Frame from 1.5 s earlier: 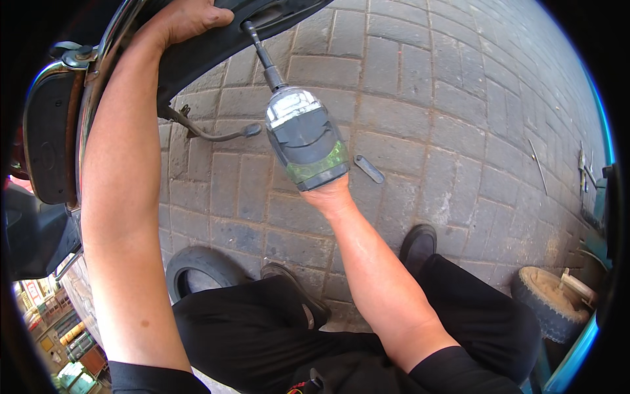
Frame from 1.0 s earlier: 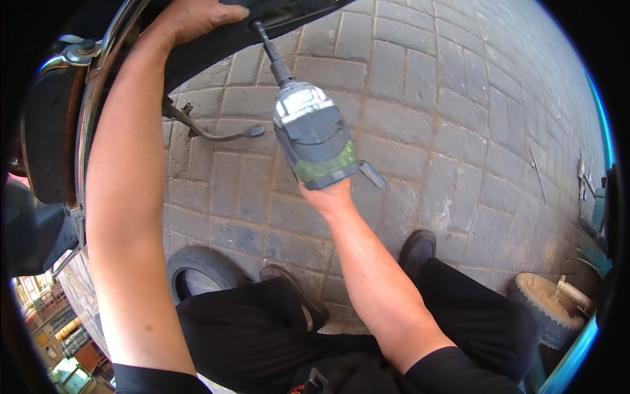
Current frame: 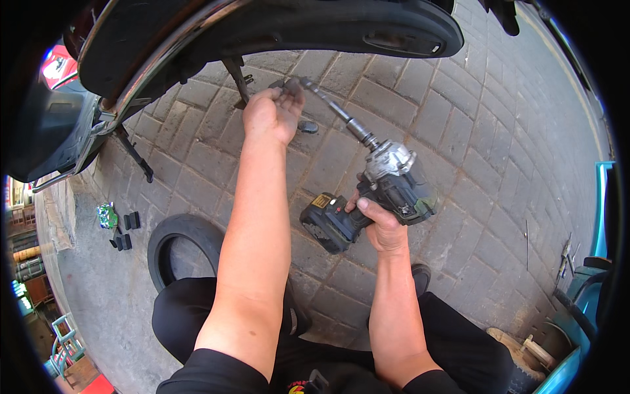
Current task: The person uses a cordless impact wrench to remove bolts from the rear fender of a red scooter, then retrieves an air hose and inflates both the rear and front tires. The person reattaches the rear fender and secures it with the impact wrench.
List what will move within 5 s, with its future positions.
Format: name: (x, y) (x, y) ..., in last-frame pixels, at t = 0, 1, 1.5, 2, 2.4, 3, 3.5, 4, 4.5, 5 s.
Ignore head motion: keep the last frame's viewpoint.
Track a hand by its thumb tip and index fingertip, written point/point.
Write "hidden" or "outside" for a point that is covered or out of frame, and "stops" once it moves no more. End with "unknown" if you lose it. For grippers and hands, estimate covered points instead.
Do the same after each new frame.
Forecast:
cordless impact wrench: (394, 182) (354, 149) (368, 149) (347, 134) (346, 125) (334, 134) (314, 143) (294, 146) (298, 183) (391, 162)
left hand: (277, 91)/(280, 86) (247, 52)/(256, 46) (264, 55)/(271, 50) (274, 38)/(278, 34) (285, 38)/(271, 31) (287, 45)/(275, 34) (266, 44)/(286, 43) (263, 48)/(281, 56) (270, 81)/(277, 101) (380, 55)/(390, 66)
right hand: (360, 203)/(361, 177) (310, 177)/(318, 161) (318, 176)/(325, 152) (319, 162)/(314, 147) (318, 151)/(310, 143) (304, 160)/(306, 147) (299, 176)/(298, 157) (288, 155)/(292, 138) (285, 187)/(292, 164) (354, 162)/(359, 157)

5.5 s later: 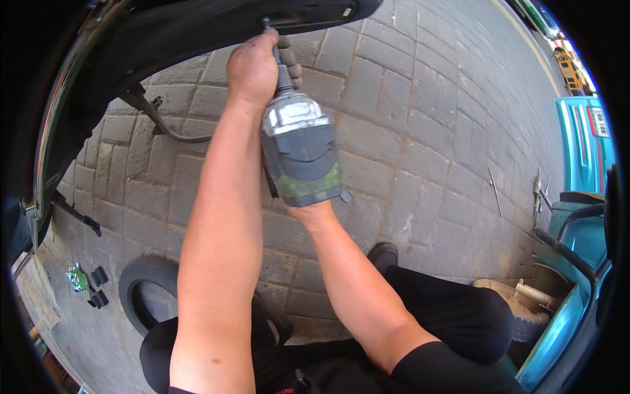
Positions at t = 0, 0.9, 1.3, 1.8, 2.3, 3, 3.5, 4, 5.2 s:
cordless impact wrench: (300, 148) (275, 210) (272, 214) stops
small dark gray plastic cover: (345, 196) (334, 185) (282, 169) (183, 103) (154, 86) (145, 78) (141, 73) (141, 74) hidden
left hand: (270, 29)/(287, 41) (215, 185)/(205, 194) (270, 148)/(269, 152) (169, 102)/(174, 98) (158, 91)/(157, 82) (137, 85)/(135, 78) (135, 78)/(130, 81) (132, 80)/(131, 79) (149, 73)/(140, 74)
right hand: (279, 164)/(277, 138) (336, 196)/(343, 182) (288, 170)/(287, 172) (208, 107)/(211, 102) (162, 77)/(165, 71) (162, 64)/(162, 63) (159, 60)/(158, 61) (149, 61)/(162, 69) (150, 69)/(175, 78)

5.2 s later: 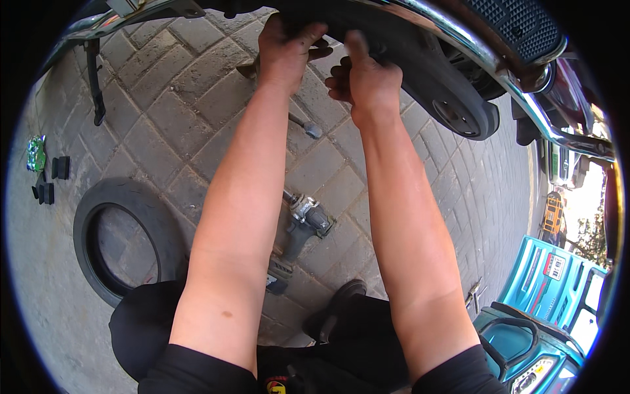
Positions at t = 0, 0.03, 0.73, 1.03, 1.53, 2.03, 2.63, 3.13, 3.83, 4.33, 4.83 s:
cordless impact wrench: (308, 218) (308, 218) (308, 218) (308, 218) (308, 218) (308, 218) (308, 218) (308, 218) (326, 228) (465, 305) (515, 321)
left hand: (323, 29)/(307, 17) (323, 28)/(308, 16) (322, 16)/(312, 9) (329, 15)/(312, 13) (326, 24)/(312, 23) (319, 23)/(310, 15) (322, 22)/(307, 8) (283, 64)/(281, 71) (309, 195)/(285, 193) (472, 306)/(465, 278) (561, 313)/(554, 293)
right hand: (344, 36)/(343, 59) (342, 36)/(341, 59) (352, 52)/(356, 36) (353, 53)/(355, 38) (350, 57)/(350, 36) (344, 61)/(355, 44) (307, 230)/(315, 238) (368, 196)/(367, 193) (288, 247)/(306, 237) (421, 318)/(416, 312) (491, 320)/(487, 323)

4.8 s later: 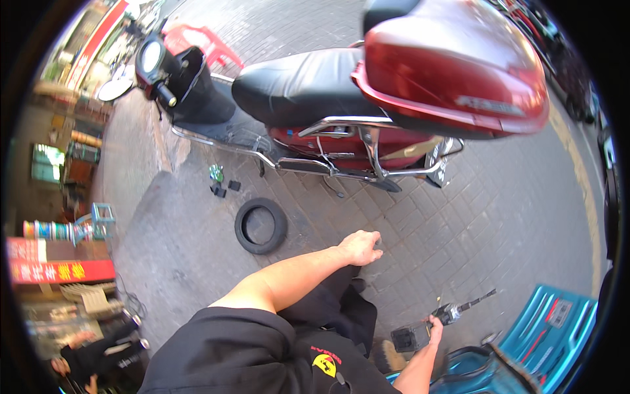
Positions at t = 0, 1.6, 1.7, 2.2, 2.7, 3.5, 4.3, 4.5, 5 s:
cordless impact wrench: (441, 317) (566, 152) (560, 124) (526, 33) (513, 2) hidden hidden hidden hidden
left hand: (379, 253)/(375, 242) (437, 203)/(430, 208) (445, 155)/(440, 158) (451, 50)/(451, 55) (454, 5)/(452, 7) outside outside/(477, 2) (482, 4)/(481, 7) (493, 25)/(494, 30)
right hand: (429, 317)/(426, 319) (558, 167)/(558, 168) (551, 135)/(552, 137) (522, 43)/(523, 45) (509, 8)/(510, 9) unknown

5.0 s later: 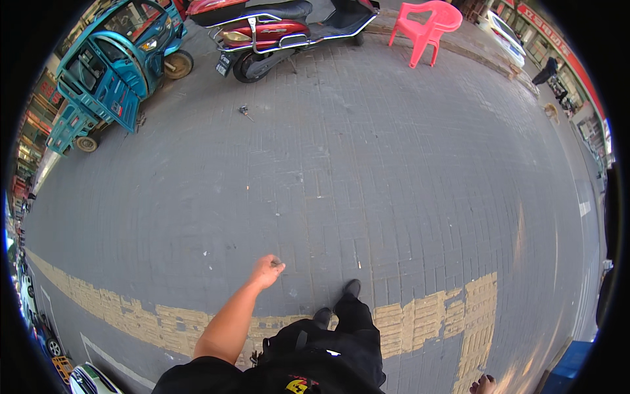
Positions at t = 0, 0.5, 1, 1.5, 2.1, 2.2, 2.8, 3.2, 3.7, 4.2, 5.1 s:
black and orange screwdriver: (244, 111) (244, 111) (244, 111) (251, 117) (247, 113) (250, 103) (232, 123) (237, 198) outside outside outside
left hand: (282, 267)/(277, 266) (223, 271)/(225, 274) (218, 208)/(221, 210) (335, 203)/(331, 208) (274, 190)/(276, 193) (266, 192)/(269, 197) (345, 193)/(354, 199) (404, 228)/(405, 226) (436, 270)/(434, 268) (439, 330)/(438, 326) outside
right hand: (484, 376)/(483, 377) (335, 129)/(341, 126) (246, 107)/(256, 102) (246, 117)/(250, 108) (241, 113)/(244, 112) (245, 103)/(247, 102) (231, 128)/(222, 133) (247, 192)/(236, 199) outside unknown

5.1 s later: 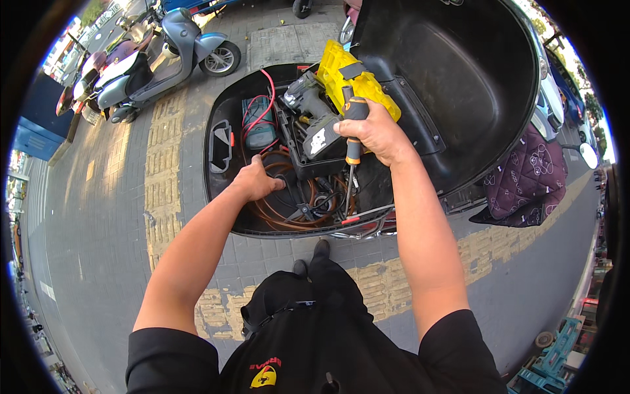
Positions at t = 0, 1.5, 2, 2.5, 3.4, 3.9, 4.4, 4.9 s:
black and orange screwdriver: (354, 143) (295, 169) hidden hidden hidden hidden hidden hidden
orange air hose with metal tire chuck: (293, 200) (226, 53) hidden (509, 381) outside outside outside outside
right hand: (336, 128)/(341, 112) (302, 186)/(311, 165) (263, 295)/(241, 266) (359, 371)/(358, 371) outside outside outside outside

